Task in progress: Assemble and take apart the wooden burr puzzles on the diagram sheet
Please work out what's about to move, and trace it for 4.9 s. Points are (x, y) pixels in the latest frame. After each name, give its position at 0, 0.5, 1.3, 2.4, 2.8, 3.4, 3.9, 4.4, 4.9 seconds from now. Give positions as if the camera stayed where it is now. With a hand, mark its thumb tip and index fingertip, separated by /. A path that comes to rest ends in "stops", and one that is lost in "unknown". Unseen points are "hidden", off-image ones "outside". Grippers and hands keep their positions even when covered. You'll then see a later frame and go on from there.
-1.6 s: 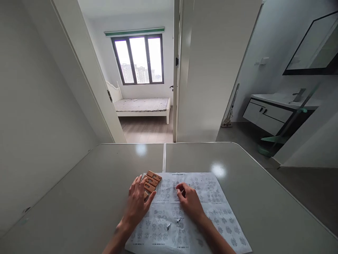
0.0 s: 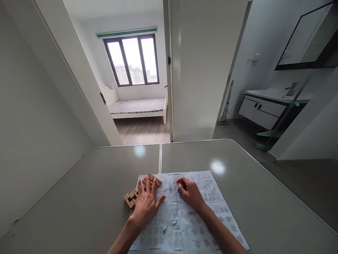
flat slotted reddish wooden piece: hidden hidden (170, 193) (170, 181) (168, 178) (163, 177) (168, 176) stops
flat slotted reddish wooden piece: (155, 179) (171, 184) (180, 182) (181, 180) (179, 178) (176, 175) (173, 180) stops
flat slotted reddish wooden piece: (151, 183) (166, 187) (175, 188) (177, 193) stops
left hand: (164, 195)/(155, 179) (176, 206)/(172, 184) (176, 200)/(174, 179) (163, 191)/(170, 176) (165, 186)/(170, 176) (164, 180)/(163, 173) (167, 184)/(167, 173) stops
right hand: (180, 184)/(176, 185) (180, 183)/(177, 184) (181, 184)/(179, 179) (182, 185)/(182, 181) (182, 183)/(181, 181) (181, 178)/(177, 180) (177, 181)/(174, 183) stops

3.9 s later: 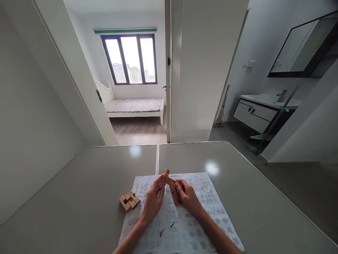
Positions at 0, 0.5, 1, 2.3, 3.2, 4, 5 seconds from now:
flat slotted reddish wooden piece: (165, 177) (166, 177) (166, 178) (165, 179) (169, 182) (168, 182) (167, 185)
flat slotted reddish wooden piece: (171, 182) (172, 182) (172, 183) (169, 188) (169, 186) (169, 186) (170, 189)
left hand: (164, 185)/(165, 175) (163, 186)/(166, 175) (164, 187)/(167, 176) (161, 183)/(164, 177) (165, 187)/(168, 180) (164, 186)/(163, 176) (168, 189)/(168, 192)
right hand: (175, 183)/(172, 184) (176, 182)/(171, 184) (176, 183)/(170, 185) (171, 194)/(169, 196) (171, 193)/(172, 197) (170, 194)/(172, 199) (178, 185)/(185, 207)

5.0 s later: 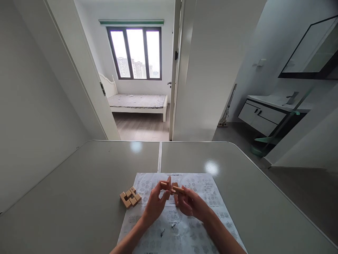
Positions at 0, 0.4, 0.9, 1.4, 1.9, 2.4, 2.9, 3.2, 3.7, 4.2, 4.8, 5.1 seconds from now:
flat slotted reddish wooden piece: (170, 184) (160, 178) (162, 179) (169, 184) (173, 188) (172, 189) (170, 191) (170, 191) (169, 192) (177, 181) (199, 173) (199, 173)
flat slotted reddish wooden piece: (172, 188) (166, 182) (165, 187) (170, 191) (172, 196) (171, 198) (169, 199) (168, 198) (169, 197) (179, 185) (199, 176) (199, 176)
flat slotted reddish wooden piece: (176, 197) (176, 197) (178, 191) (179, 179) (177, 184) (175, 189) (172, 191) (172, 191) (173, 193) (177, 183) (200, 173) (200, 173)
left hand: (171, 188)/(170, 191) (157, 175)/(160, 183) (159, 176)/(161, 183) (164, 180)/(169, 185) (171, 184)/(172, 191) (170, 185)/(172, 189) (168, 185)/(168, 191) (168, 184)/(168, 190) (167, 183)/(168, 188) (160, 179)/(161, 179) (163, 182)/(164, 182) (165, 183)/(166, 184)
right hand: (182, 185)/(188, 207) (173, 199)/(174, 180) (175, 204)/(175, 182) (184, 181)/(179, 176) (180, 186)/(176, 180) (174, 195)/(172, 183) (170, 197)/(170, 184) (168, 200)/(168, 185) (166, 204)/(167, 186) (174, 189)/(178, 177) (193, 173)/(202, 169) (193, 173)/(204, 168)

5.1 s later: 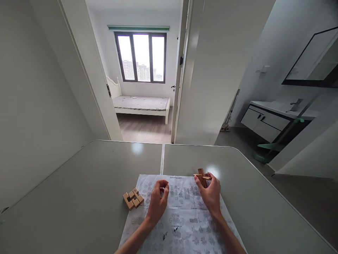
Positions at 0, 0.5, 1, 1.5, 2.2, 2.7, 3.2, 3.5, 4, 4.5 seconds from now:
notched light wooden block: (134, 199) (134, 199) hidden hidden hidden hidden (136, 200) (139, 202) (143, 204) (153, 219)
notched light wooden block: (138, 196) (138, 196) (138, 196) (138, 196) (138, 196) (138, 196) (138, 196) (138, 196) (138, 196) (158, 210)
left hand: (168, 185)/(169, 186) (168, 189)/(172, 190) (154, 182)/(143, 175) (157, 183)/(147, 174) (154, 180)/(149, 178) (153, 184)/(147, 183) (168, 196)/(169, 194) (150, 178)/(144, 175) (144, 175)/(141, 175) (163, 186)/(165, 187)
right hand: (197, 177)/(207, 172) (190, 185)/(189, 183) (183, 190)/(180, 192) stops

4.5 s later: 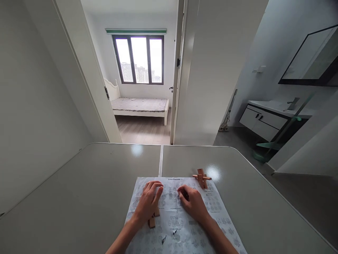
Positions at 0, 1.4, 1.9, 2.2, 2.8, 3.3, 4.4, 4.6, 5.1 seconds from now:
notched light wooden block: (152, 222) hidden hidden hidden (171, 195) (170, 203) (166, 200) (169, 198) (169, 198)
notched light wooden block: (157, 212) (167, 210) (170, 212) (171, 208) (180, 196) (176, 196) (174, 197) (176, 196) (177, 193)
left hand: (162, 187)/(164, 189) (162, 191)/(167, 186) (165, 196)/(170, 189) (166, 194)/(172, 189) (172, 203)/(174, 192) (171, 209)/(175, 195) (164, 201)/(167, 190) stops
right hand: (180, 193)/(178, 194) (166, 237)/(163, 201) (166, 228)/(159, 201) (168, 220)/(162, 200) (176, 197)/(173, 188) (181, 196)/(172, 191) (179, 196)/(173, 197) (179, 196)/(174, 198) (177, 194)/(175, 191)

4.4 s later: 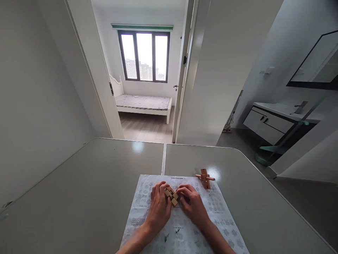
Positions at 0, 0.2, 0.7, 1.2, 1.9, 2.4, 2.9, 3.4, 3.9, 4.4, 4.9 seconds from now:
notched light wooden block: (167, 193) (168, 192) (170, 196) (169, 192) (164, 185) (170, 184) (172, 186) (176, 191) (174, 191) stops
notched light wooden block: (176, 195) (179, 194) (180, 191) (182, 189) (183, 186) (184, 184) (186, 183) (189, 181) (185, 180) (178, 191) (177, 195)
left hand: (166, 198)/(170, 188) (166, 196)/(169, 187) (166, 196)/(169, 188) (168, 190)/(168, 185) (163, 182)/(167, 193) (170, 186)/(172, 190) (173, 188)/(173, 192) (177, 193)/(176, 196) (171, 187)/(175, 192) stops
right hand: (182, 194)/(176, 195) (182, 194)/(177, 195) (180, 192)/(177, 189) (182, 188)/(179, 185) (184, 189)/(181, 182) (186, 186)/(182, 183) (189, 185)/(184, 184) (193, 181)/(189, 189) (191, 182)/(184, 178) (184, 190)/(178, 192) (182, 192)/(177, 191)

